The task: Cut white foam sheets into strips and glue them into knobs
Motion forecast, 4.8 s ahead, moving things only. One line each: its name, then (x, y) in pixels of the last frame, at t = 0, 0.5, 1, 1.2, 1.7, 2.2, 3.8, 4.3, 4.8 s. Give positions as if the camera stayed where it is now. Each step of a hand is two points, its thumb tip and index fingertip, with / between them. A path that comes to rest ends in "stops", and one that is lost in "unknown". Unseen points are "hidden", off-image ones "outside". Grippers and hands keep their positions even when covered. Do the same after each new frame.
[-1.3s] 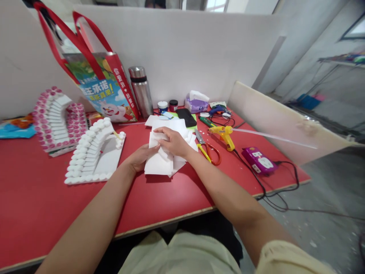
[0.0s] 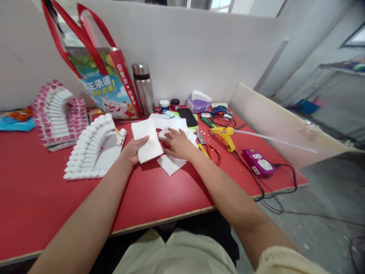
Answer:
stack of white sheets: (147, 141) (151, 142) (162, 154) (163, 154) (158, 145) (155, 143) (160, 145) (161, 150) (161, 148)
white sheet: (181, 145) (182, 131) (165, 150) (165, 150) hidden hidden hidden hidden hidden
white sheet: hidden hidden hidden hidden (181, 147) (181, 145) (170, 130) (163, 136) (161, 140)
left hand: (150, 138)/(155, 133) (154, 140)/(156, 136) (158, 135)/(169, 139) (158, 132)/(169, 138) (156, 135)/(163, 137) (154, 136)/(158, 136) (159, 135)/(165, 133) (156, 134)/(165, 132) (154, 130)/(166, 130)
right hand: (164, 150)/(159, 141) (182, 123)/(186, 114) (165, 137)/(162, 135) (164, 137)/(163, 134) (176, 129)/(174, 127) (184, 145)/(181, 142) (177, 124)/(175, 123) (176, 125)/(180, 119) (163, 139)/(169, 140)

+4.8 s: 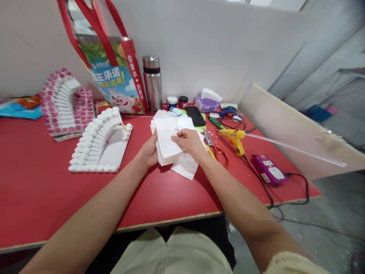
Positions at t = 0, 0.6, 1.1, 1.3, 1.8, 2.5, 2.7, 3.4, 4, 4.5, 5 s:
stack of white sheets: (167, 146) (167, 144) (155, 136) (156, 137) (156, 137) (165, 143) (169, 146) (167, 147) (168, 147) (162, 140) (163, 143)
white sheet: hidden hidden (187, 149) (187, 150) (188, 147) (191, 128) (173, 141) (171, 144) (170, 145) hidden hidden
white sheet: (185, 167) (185, 167) (185, 167) (185, 167) (185, 167) (185, 167) (185, 167) (185, 167) (185, 167) (192, 178) (182, 139)
left hand: (161, 128)/(174, 128) (161, 126)/(174, 126) (153, 129)/(159, 127) (153, 130)/(160, 128) (153, 130)/(162, 128) (163, 134)/(171, 134) (167, 135)/(174, 134) (163, 132)/(175, 135) (164, 132)/(175, 136) (155, 130)/(166, 130) (158, 130)/(169, 131)
right hand: (171, 138)/(177, 139) (170, 139)/(175, 140) (192, 155)/(186, 146) (191, 161)/(181, 149) (185, 143)/(179, 145) (197, 121)/(199, 127) (181, 129)/(179, 133) (163, 142)/(163, 143) (161, 146)/(162, 147) (190, 172)/(185, 171) (182, 137)/(185, 129)

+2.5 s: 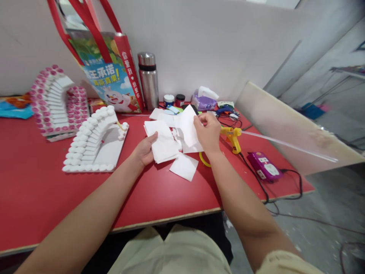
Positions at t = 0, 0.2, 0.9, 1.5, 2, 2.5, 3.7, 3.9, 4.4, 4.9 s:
stack of white sheets: (161, 142) (166, 145) (164, 146) (165, 145) (159, 139) (160, 142) (166, 149) (166, 149) (167, 146) (162, 145)
white sheet: (188, 126) (170, 139) (168, 143) (167, 143) hidden hidden hidden hidden hidden hidden
white sheet: (184, 167) (184, 167) (184, 167) (184, 167) (188, 176) (178, 136) (167, 127) (167, 127) (186, 114) (163, 136)
left hand: (160, 132)/(168, 133) (164, 134)/(171, 133) (159, 130)/(172, 133) (161, 130)/(172, 134) (151, 128)/(162, 129) (154, 128)/(166, 130) (164, 134)/(169, 131) (164, 134)/(168, 131) (164, 134)/(173, 134) (159, 131)/(169, 129)
right hand: (194, 118)/(196, 125) (178, 127)/(176, 131) (160, 140)/(160, 141) (157, 145)/(159, 145) (187, 170)/(182, 169) (178, 135)/(182, 127) (174, 129)/(183, 129) (175, 129)/(184, 128) (185, 127)/(189, 127) (168, 150)/(160, 145)

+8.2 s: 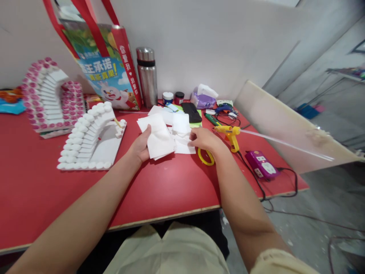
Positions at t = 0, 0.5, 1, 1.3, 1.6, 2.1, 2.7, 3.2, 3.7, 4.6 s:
stack of white sheets: (157, 138) (157, 138) (157, 138) (156, 137) (155, 137) (162, 143) (167, 144) (164, 144) (165, 143) (152, 135)
white sheet: (184, 144) (182, 147) (181, 150) (178, 146) (184, 137) (182, 129) (171, 136) (167, 137) (168, 135) hidden
white sheet: hidden hidden hidden hidden hidden hidden hidden (191, 135) (191, 135) (179, 139)
left hand: (151, 125)/(164, 127) (151, 124)/(165, 128) (150, 125)/(164, 127) (149, 124)/(162, 126) (148, 124)/(160, 126) (157, 126)/(169, 128) (161, 127)/(172, 127) (160, 127)/(173, 131) (159, 124)/(174, 130) (140, 120)/(154, 121)
right hand: (191, 143)/(190, 141) (192, 144)/(188, 142) (190, 153)/(177, 151) (186, 147)/(181, 150) (188, 128)/(183, 127) (185, 120)/(188, 124) (173, 128)/(175, 134) (163, 136)/(165, 141) (161, 136)/(163, 141) (189, 140)/(185, 137)

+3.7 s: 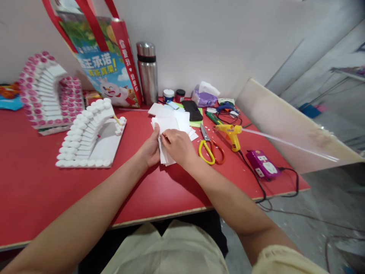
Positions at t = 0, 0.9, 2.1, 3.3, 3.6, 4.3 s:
stack of white sheets: (165, 142) (152, 133) (166, 143) (163, 137) (167, 142) (157, 134)
white sheet: (192, 134) (180, 138) (177, 123) (196, 118) (170, 137) hidden
left hand: (160, 122)/(174, 128) (140, 117)/(155, 119) (160, 126)/(173, 129) (159, 126)/(169, 126) (161, 125)/(174, 127) (153, 123)/(163, 123)
right hand: (161, 134)/(163, 139) (189, 138)/(185, 136) (170, 139)/(171, 139) (194, 111)/(192, 113) (169, 127)/(168, 132) (181, 121)/(181, 124)

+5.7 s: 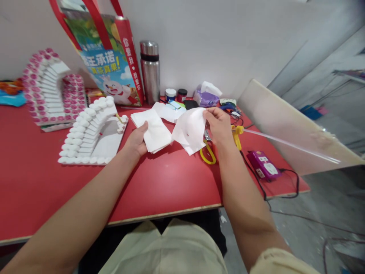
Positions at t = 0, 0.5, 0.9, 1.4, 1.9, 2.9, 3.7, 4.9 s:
large white sheet: (190, 128) (194, 95) (176, 112) (176, 112) (176, 112) (176, 112) hidden hidden
white sheet: hidden (193, 146) (193, 146) (193, 146) (193, 146) (191, 143) (184, 130) (174, 137)
left hand: (149, 122)/(155, 120) (148, 122)/(155, 120) (149, 123)/(154, 120) (150, 123)/(157, 121) (151, 122)/(157, 121) (153, 122)/(159, 122) (156, 124)/(161, 123) unknown
right hand: (203, 111)/(204, 113) (208, 102)/(209, 103) (189, 129)/(195, 119) (189, 135)/(189, 134) (191, 134)/(195, 136) (188, 140)/(187, 138) (186, 127)/(186, 120) (182, 114)/(183, 106)

